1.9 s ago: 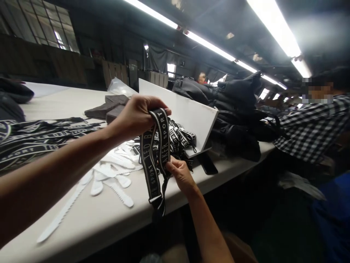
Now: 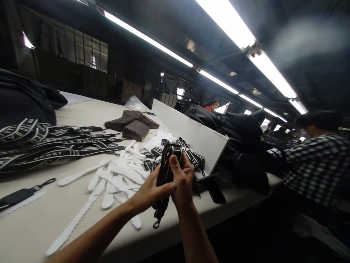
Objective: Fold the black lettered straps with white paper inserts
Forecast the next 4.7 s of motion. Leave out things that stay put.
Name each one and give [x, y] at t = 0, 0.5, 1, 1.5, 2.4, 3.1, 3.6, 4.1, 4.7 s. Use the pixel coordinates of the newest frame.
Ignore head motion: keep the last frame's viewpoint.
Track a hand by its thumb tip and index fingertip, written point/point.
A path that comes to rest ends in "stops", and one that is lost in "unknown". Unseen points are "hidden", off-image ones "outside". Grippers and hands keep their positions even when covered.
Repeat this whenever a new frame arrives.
black lettered strap: [166, 175] [149, 171] [120, 173] [63, 155] [76, 159] [89, 165] [58, 164] [100, 166] [98, 168]
white paper strip: hidden hidden hidden hidden [122, 164] [105, 174] [136, 162] [120, 170] [108, 171]
left hand: [175, 181]/[176, 163] [153, 179]/[155, 164] [124, 165]/[126, 167] [69, 150]/[66, 152] [84, 150]/[85, 156] [103, 162]/[101, 160] [71, 159]/[61, 161] [100, 162]/[106, 165] [102, 162]/[108, 164]
right hand: [174, 155]/[171, 157] [156, 158]/[155, 166] [139, 153]/[140, 162] unknown

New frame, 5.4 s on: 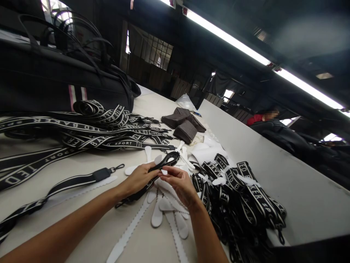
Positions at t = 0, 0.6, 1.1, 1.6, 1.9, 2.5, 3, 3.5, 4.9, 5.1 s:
black lettered strap: [153, 174] [149, 189] [153, 191] [154, 194] [152, 195] [161, 176] [160, 184] [278, 158] hidden hidden
white paper strip: [165, 174] [162, 168] [160, 171] [163, 172] [164, 172] [161, 175] [161, 171] [279, 164] hidden hidden
left hand: [164, 170]/[165, 172] [162, 174]/[167, 169] [161, 170]/[163, 174] [161, 174]/[164, 176] [162, 172]/[164, 171] [159, 167]/[159, 174] [158, 163]/[155, 166] [150, 150]/[150, 155] [148, 154]/[140, 141] [160, 161]/[161, 156]
right hand: [164, 177]/[164, 169] [163, 171]/[161, 171] [161, 172]/[162, 170] [162, 174]/[163, 176] [165, 173]/[164, 176] [163, 167]/[162, 179] [160, 169]/[163, 173] [281, 163]/[276, 157] unknown

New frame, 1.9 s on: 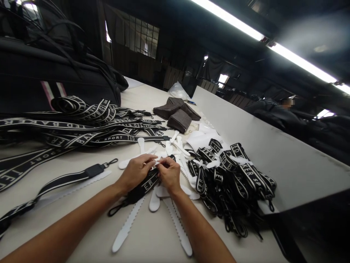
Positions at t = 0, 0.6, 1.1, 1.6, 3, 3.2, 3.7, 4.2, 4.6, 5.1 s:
black lettered strap: [147, 183] [153, 165] [149, 172] [267, 135] hidden hidden hidden hidden hidden hidden
white paper strip: [157, 161] [153, 164] [149, 159] [268, 140] hidden hidden hidden hidden hidden hidden
black lettered strap: hidden hidden hidden hidden hidden hidden hidden outside outside [281, 255]
left hand: [154, 161]/[157, 161] [150, 156]/[150, 163] [143, 152]/[143, 156] [136, 140]/[138, 146] [135, 144]/[126, 133] [143, 149]/[147, 145] unknown
right hand: [158, 162]/[158, 165] [153, 156]/[155, 167] [149, 158]/[155, 161] [269, 139]/[266, 134] unknown

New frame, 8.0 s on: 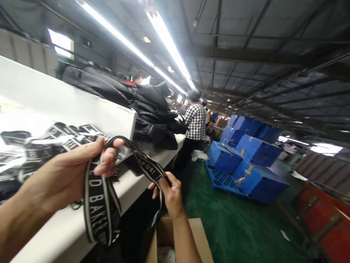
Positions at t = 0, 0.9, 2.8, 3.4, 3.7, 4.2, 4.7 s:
black lettered strap: [115, 153] [128, 161] [108, 208] [112, 199] [98, 201] [105, 174] [108, 169]
left hand: [101, 148]/[114, 147] [86, 186]/[97, 185] unknown
right hand: [158, 177]/[153, 184] [173, 151]/[175, 148] [168, 144]/[170, 147] [120, 138]/[116, 160] [127, 158]/[114, 160] [143, 171]/[143, 172] [100, 207]/[113, 188]

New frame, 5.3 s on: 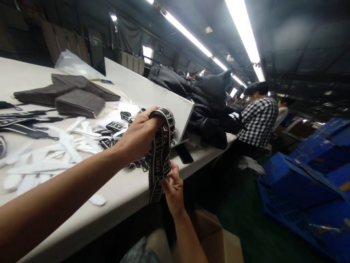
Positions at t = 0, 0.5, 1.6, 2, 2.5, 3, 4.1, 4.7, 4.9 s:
black lettered strap: [162, 150] [151, 155] [148, 156] [143, 148] [122, 154] [118, 152] outside outside outside
white paper strip: hidden hidden hidden hidden hidden hidden hidden [19, 143] [45, 144]
left hand: [171, 115]/[173, 119] [153, 109]/[156, 103] [154, 166]/[160, 141] [136, 156]/[142, 140] [117, 156]/[128, 144] [109, 168]/[123, 156] outside outside outside
right hand: [160, 179]/[162, 182] [152, 184]/[153, 178] [153, 123]/[155, 136] [150, 124]/[153, 129] [131, 127]/[137, 133] [118, 134]/[132, 134] unknown

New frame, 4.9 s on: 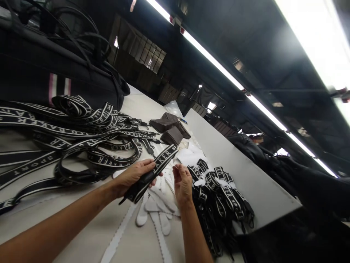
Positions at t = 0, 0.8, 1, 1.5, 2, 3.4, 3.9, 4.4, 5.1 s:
black lettered strap: [151, 174] [153, 181] [154, 182] [151, 191] [152, 194] [143, 201] [158, 183] [152, 189] [225, 187]
white paper strip: [171, 174] [158, 191] [157, 192] [155, 185] [157, 180] [155, 188] [158, 182] [156, 182] [224, 184]
left hand: [159, 163]/[157, 168] [167, 175]/[159, 182] [166, 178]/[159, 184] [162, 185]/[161, 192] [162, 178]/[160, 180] [164, 183]/[158, 187] [159, 176]/[156, 182] [166, 170]/[156, 179] [152, 154]/[150, 163]
right hand: [179, 165]/[178, 168] [168, 179]/[166, 181] [169, 181]/[167, 182] [162, 185]/[157, 186] [164, 183]/[162, 186] [162, 188]/[161, 188] [161, 180]/[157, 193] [163, 182]/[161, 189] [228, 165]/[231, 162]

